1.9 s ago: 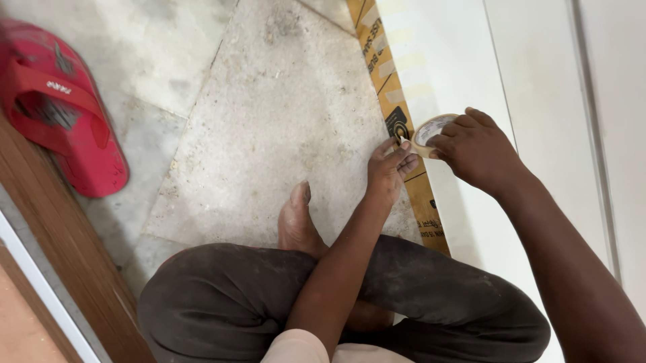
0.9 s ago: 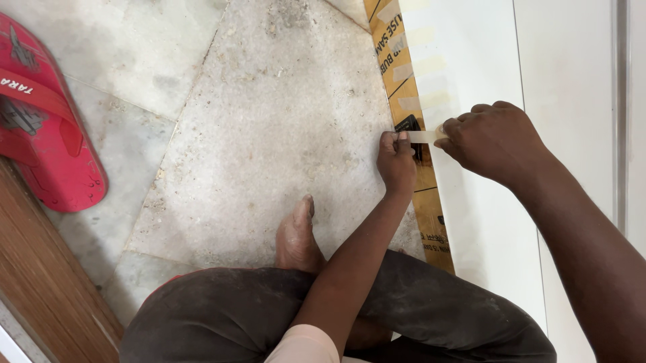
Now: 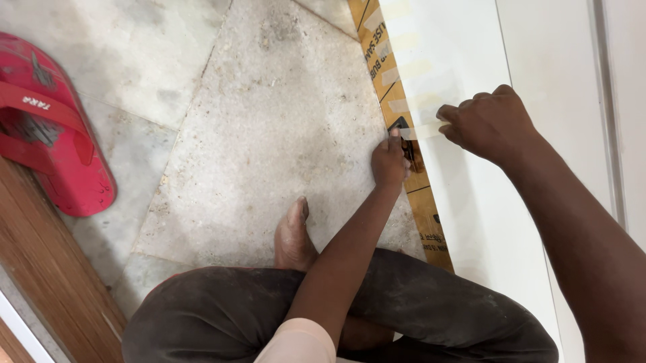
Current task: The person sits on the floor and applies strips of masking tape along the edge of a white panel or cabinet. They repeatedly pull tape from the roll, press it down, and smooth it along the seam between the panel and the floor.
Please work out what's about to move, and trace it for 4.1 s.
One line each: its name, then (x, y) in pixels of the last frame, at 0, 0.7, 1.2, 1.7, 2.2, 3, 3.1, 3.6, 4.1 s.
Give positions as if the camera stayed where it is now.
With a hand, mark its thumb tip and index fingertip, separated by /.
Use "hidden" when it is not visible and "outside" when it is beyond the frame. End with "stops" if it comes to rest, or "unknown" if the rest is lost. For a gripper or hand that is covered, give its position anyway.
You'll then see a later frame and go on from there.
roll of cream masking tape: (457, 122) (472, 117) (489, 124) (504, 131) (509, 134) (447, 228) (445, 234) (469, 204) (467, 164)
left hand: (398, 128)/(404, 148) (425, 131)/(386, 124) (439, 123)/(384, 112) (444, 123)/(387, 112) (439, 153)/(399, 133) (445, 230)/(434, 212) (440, 227)/(431, 216) (419, 185)/(415, 187) (408, 155)/(408, 160)
right hand: (445, 133)/(450, 117) (455, 126)/(465, 112) (445, 120)/(453, 119) (495, 110)/(510, 115) (454, 119)/(505, 112) (446, 241)/(446, 214) (443, 248)/(442, 218) (458, 220)/(468, 192) (452, 176)/(464, 165)

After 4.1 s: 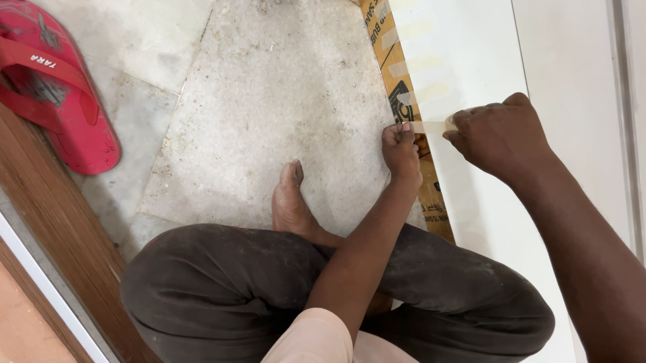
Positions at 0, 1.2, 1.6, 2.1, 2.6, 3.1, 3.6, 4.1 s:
roll of cream masking tape: (464, 125) (480, 114) (490, 119) (501, 126) (511, 133) (531, 138) (450, 206) (475, 169)
left hand: (408, 125)/(408, 129) (441, 120)/(395, 113) (445, 119)/(394, 111) (450, 120)/(394, 111) (451, 142)/(406, 121) (424, 148)/(406, 135) (438, 193)/(433, 188) (413, 160)/(410, 164)
right hand: (449, 137)/(462, 126) (458, 120)/(472, 107) (452, 116)/(465, 119) (499, 108)/(502, 116) (439, 115)/(507, 105) (519, 131)/(530, 118) (441, 217)/(443, 181) (451, 187)/(464, 176)

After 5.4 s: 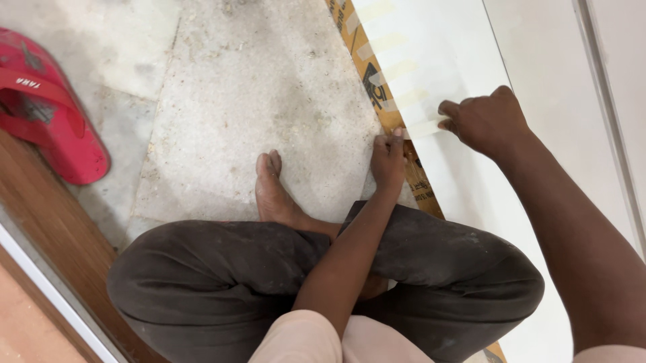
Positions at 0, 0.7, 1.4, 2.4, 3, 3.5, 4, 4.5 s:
roll of cream masking tape: (460, 119) (489, 124) (515, 129) (493, 116) (493, 119) (549, 180) (487, 262) (390, 167)
left hand: (402, 129)/(398, 145) (433, 121)/(379, 118) (432, 127)/(382, 124) (440, 153)/(400, 134) (429, 146)/(393, 134) (431, 182)/(413, 149) (480, 282)/(486, 264) (403, 196)/(388, 182)
right hand: (441, 130)/(454, 115) (436, 120)/(449, 116) (461, 124)/(526, 110) (422, 119)/(489, 98) (426, 117)/(491, 99) (574, 181)/(572, 159) (500, 270)/(523, 242) (402, 176)/(443, 137)

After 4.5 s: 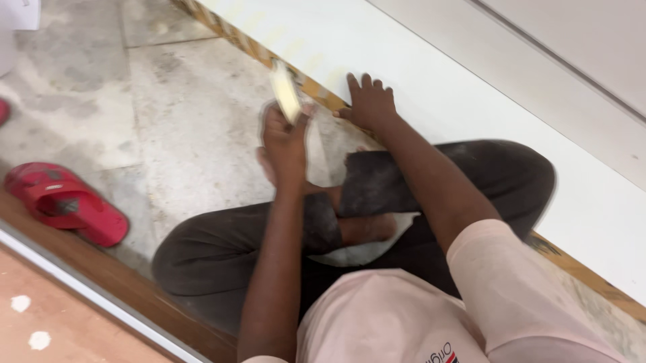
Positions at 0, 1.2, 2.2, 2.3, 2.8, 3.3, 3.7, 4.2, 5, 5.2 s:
roll of cream masking tape: (287, 96) (295, 130) (284, 123) (283, 123) (305, 130) (352, 116) (359, 91) (366, 81) (362, 78) (368, 75)
left hand: (307, 110)/(296, 110) (298, 132)/(302, 131) (291, 127)/(294, 127) (289, 128)/(291, 127) (305, 130)/(311, 132) (335, 119)/(338, 122) (339, 100)/(340, 103) (337, 113)/(340, 115) (335, 108)/(339, 115) (333, 108)/(351, 116)
right hand: (341, 121)/(354, 75) (334, 106)/(346, 63) (351, 135)/(337, 119) (361, 139)/(345, 123) (364, 143)/(357, 133) (365, 118)/(361, 111) (363, 93)/(364, 88) (358, 90)/(364, 82) (356, 89)/(363, 79) (361, 89)/(367, 74)

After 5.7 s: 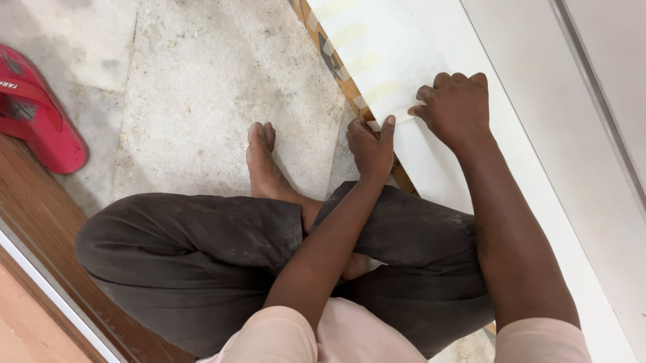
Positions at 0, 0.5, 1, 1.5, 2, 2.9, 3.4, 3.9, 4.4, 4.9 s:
roll of cream masking tape: (437, 107) (451, 95) (445, 116) (501, 102) (480, 103) (459, 104) (373, 171) (417, 173) (424, 161) (420, 150)
left hand: (392, 119)/(359, 120) (403, 110)/(356, 114) (402, 118)/(358, 114) (398, 101)/(363, 112) (385, 124)/(368, 124) (352, 129)/(354, 130) (368, 160)/(362, 148) (367, 150)/(363, 153) (380, 150)/(381, 153) (381, 148)/(384, 152)
right hand: (412, 111)/(425, 100) (405, 111)/(419, 110) (411, 109)/(418, 111) (452, 98)/(524, 70) (413, 102)/(486, 74) (468, 94)/(465, 76) (366, 175)/(365, 147) (403, 191)/(419, 164) (409, 173)/(419, 160) (405, 162)/(416, 152)

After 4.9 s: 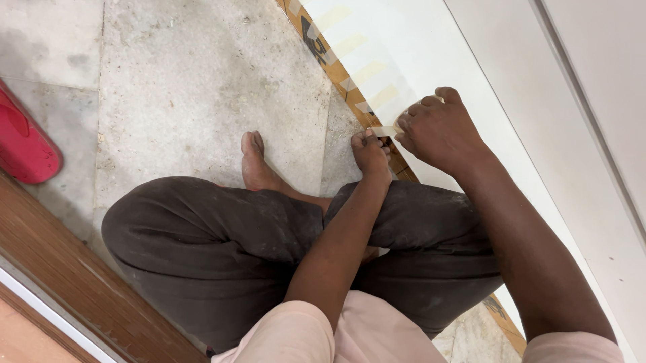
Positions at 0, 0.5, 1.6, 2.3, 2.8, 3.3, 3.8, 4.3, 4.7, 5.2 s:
roll of cream masking tape: (414, 125) (419, 120) hidden (458, 97) (485, 126) (458, 97) (456, 99) (454, 94) (492, 96) (530, 100)
left hand: (369, 131)/(372, 134) (371, 129)/(373, 135) (397, 122)/(365, 124) (408, 113)/(357, 117) (411, 111)/(358, 119) (391, 132)/(367, 131) (385, 130)/(372, 129) (391, 133)/(371, 132) (376, 131)/(362, 125) (355, 125)/(356, 120)
right hand: (401, 137)/(409, 127) (407, 128)/(416, 123) (420, 110)/(431, 101) (412, 111)/(425, 105) (486, 96)/(506, 97) (405, 116)/(464, 75) (396, 122)/(459, 78) (402, 110)/(463, 74) (485, 84)/(501, 78) (564, 100)/(572, 88)

